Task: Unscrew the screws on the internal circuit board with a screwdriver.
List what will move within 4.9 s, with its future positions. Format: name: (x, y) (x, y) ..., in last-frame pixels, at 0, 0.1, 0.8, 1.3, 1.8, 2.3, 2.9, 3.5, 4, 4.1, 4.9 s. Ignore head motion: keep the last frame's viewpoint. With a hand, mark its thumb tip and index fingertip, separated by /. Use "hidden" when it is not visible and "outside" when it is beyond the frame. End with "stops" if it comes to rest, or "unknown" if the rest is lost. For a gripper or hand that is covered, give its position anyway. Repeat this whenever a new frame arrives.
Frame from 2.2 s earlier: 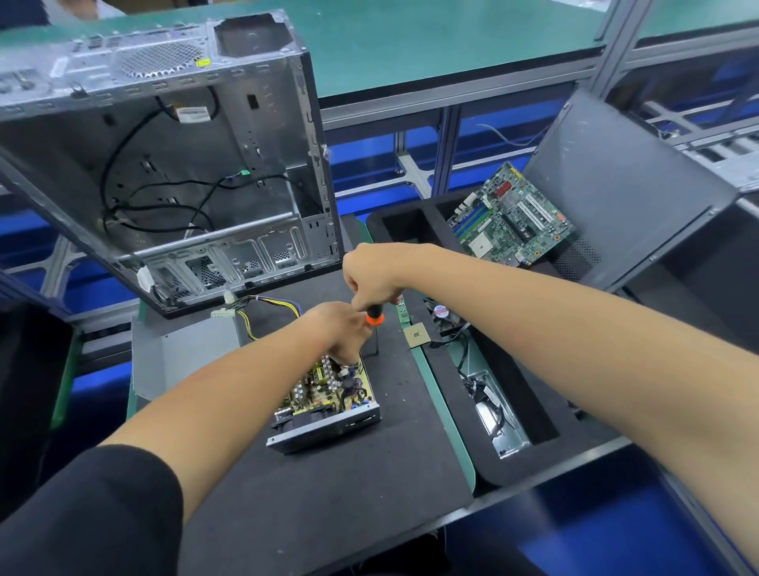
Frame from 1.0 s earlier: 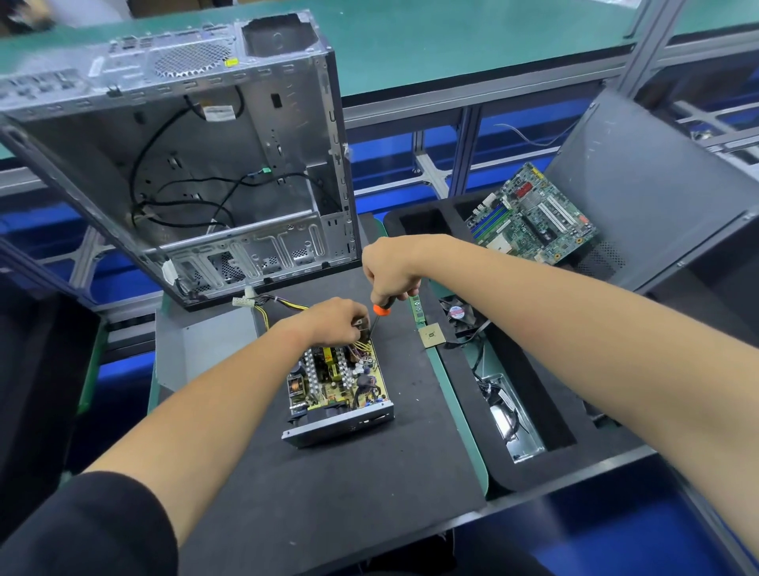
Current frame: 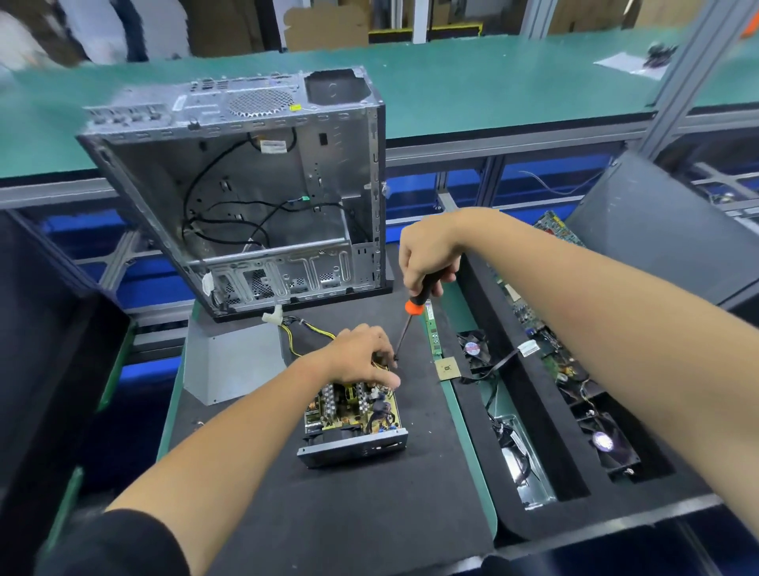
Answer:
orange and black screwdriver: (414, 308) (408, 306) (320, 288) (226, 366) (245, 362) (249, 366) (267, 360) (283, 370) (288, 389) (291, 392) (279, 387)
left hand: (401, 379)/(392, 368) (402, 372)/(390, 367) (269, 296)/(277, 302) (213, 408)/(211, 405) (223, 432)/(224, 426) (212, 430)/(224, 426) (200, 403)/(207, 401) (282, 410)/(271, 412) (306, 435)/(296, 439) (305, 436)/(299, 439) (300, 437)/(295, 432)
right hand: (410, 286)/(419, 286) (406, 283)/(415, 286) (324, 300)/(334, 297) (235, 378)/(251, 366) (253, 376)/(265, 362) (253, 380)/(269, 368) (280, 364)/(291, 352) (288, 370)/(300, 357) (278, 383)/(284, 373) (278, 388)/(287, 375) (277, 385)/(292, 359)

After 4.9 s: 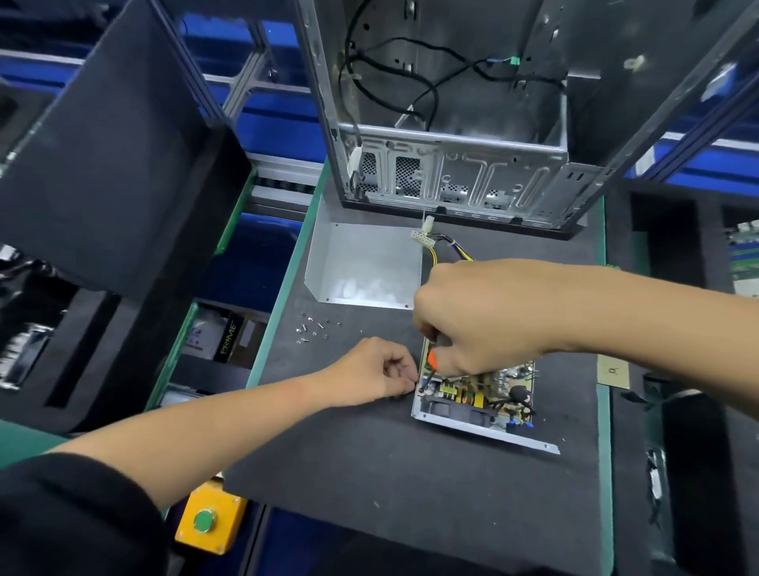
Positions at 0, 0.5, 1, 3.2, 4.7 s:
orange and black screwdriver: (435, 357) (425, 372) hidden (427, 395) hidden
left hand: (412, 384)/(412, 381) (423, 387)/(418, 396) (411, 390)/(414, 391) (418, 396)/(424, 383) (411, 394)/(413, 398)
right hand: (430, 350)/(465, 330) (423, 356)/(446, 352) (429, 382)/(427, 393) (442, 382)/(419, 380) (407, 383)/(426, 383)

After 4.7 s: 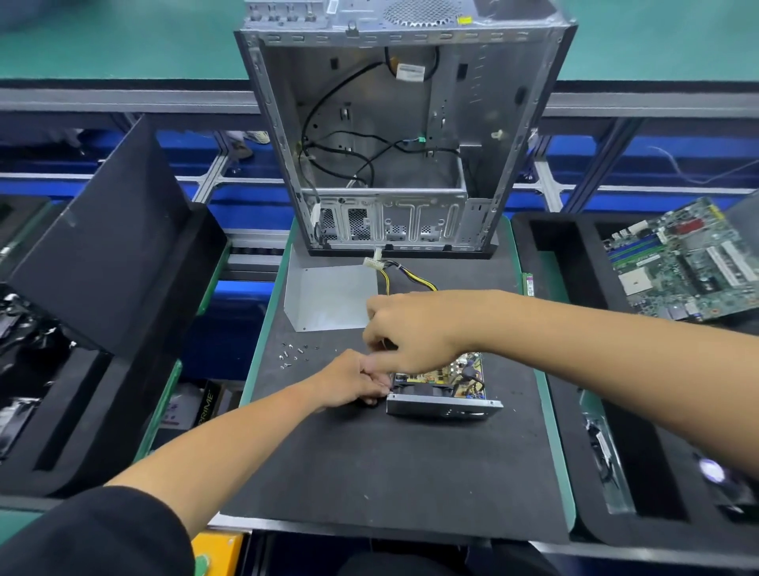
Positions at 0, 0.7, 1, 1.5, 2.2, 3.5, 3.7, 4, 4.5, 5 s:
orange and black screwdriver: hidden (394, 363) (387, 365) (396, 369) (396, 367) (398, 371) (397, 369) (387, 365) (366, 350) (351, 333)
left hand: (384, 392)/(385, 390) (381, 390)/(386, 390) (384, 389)/(385, 387) (379, 389)/(385, 390) (382, 386)/(384, 390) (386, 398)/(386, 394) (386, 395)/(384, 393) (382, 391)/(383, 386) (331, 363)/(340, 359) (279, 335)/(288, 338)
right hand: (371, 351)/(386, 352) (366, 335)/(394, 328) (397, 356)/(382, 367) (395, 358)/(382, 356) (367, 339)/(383, 333) (393, 351)/(405, 351) (392, 347)/(401, 349) (386, 343)/(390, 345) (368, 350)/(377, 335) (350, 328)/(363, 318)

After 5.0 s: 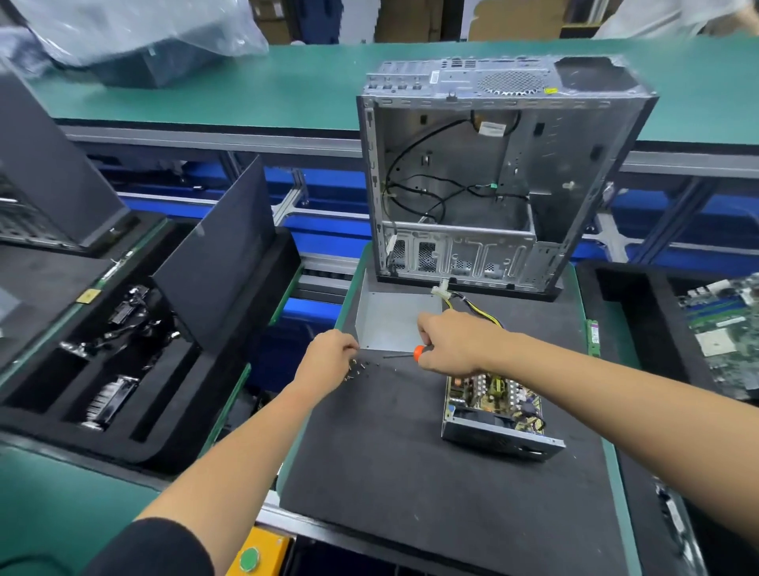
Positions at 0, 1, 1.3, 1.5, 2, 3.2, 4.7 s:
orange and black screwdriver: (421, 353) (434, 357) (438, 357) (437, 351) (502, 337) (591, 382) (587, 401)
left hand: (348, 349)/(355, 353) (355, 357)/(364, 361) (348, 356)/(365, 359) (352, 348)/(367, 351) (474, 368)/(463, 370) (545, 414)/(552, 423) (544, 396)/(543, 398)
right hand: (420, 348)/(433, 340) (436, 353)/(443, 345) (439, 352)/(448, 345) (436, 344)/(443, 337) (495, 330)/(504, 323) (578, 368)/(592, 363) (575, 385)/(580, 377)

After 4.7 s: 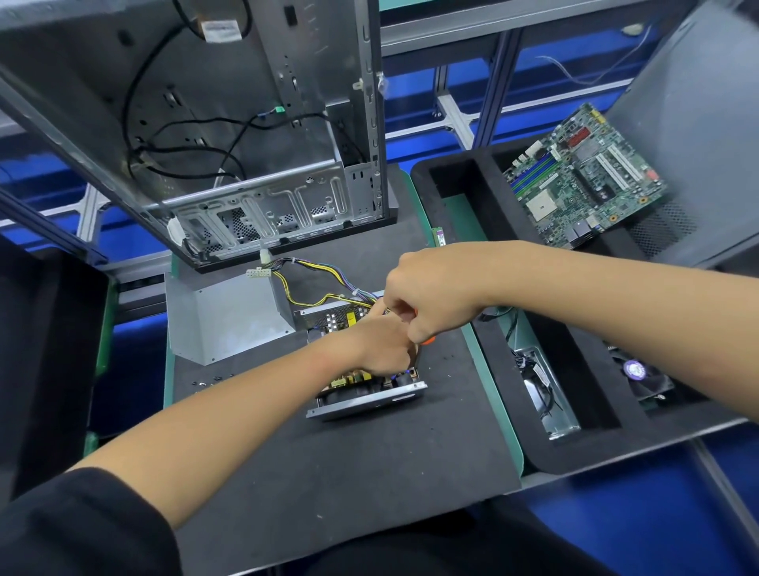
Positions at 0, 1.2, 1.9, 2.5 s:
left hand: (400, 339)/(393, 349) (393, 345)/(395, 347) (393, 351)/(407, 360) (396, 349)/(395, 360)

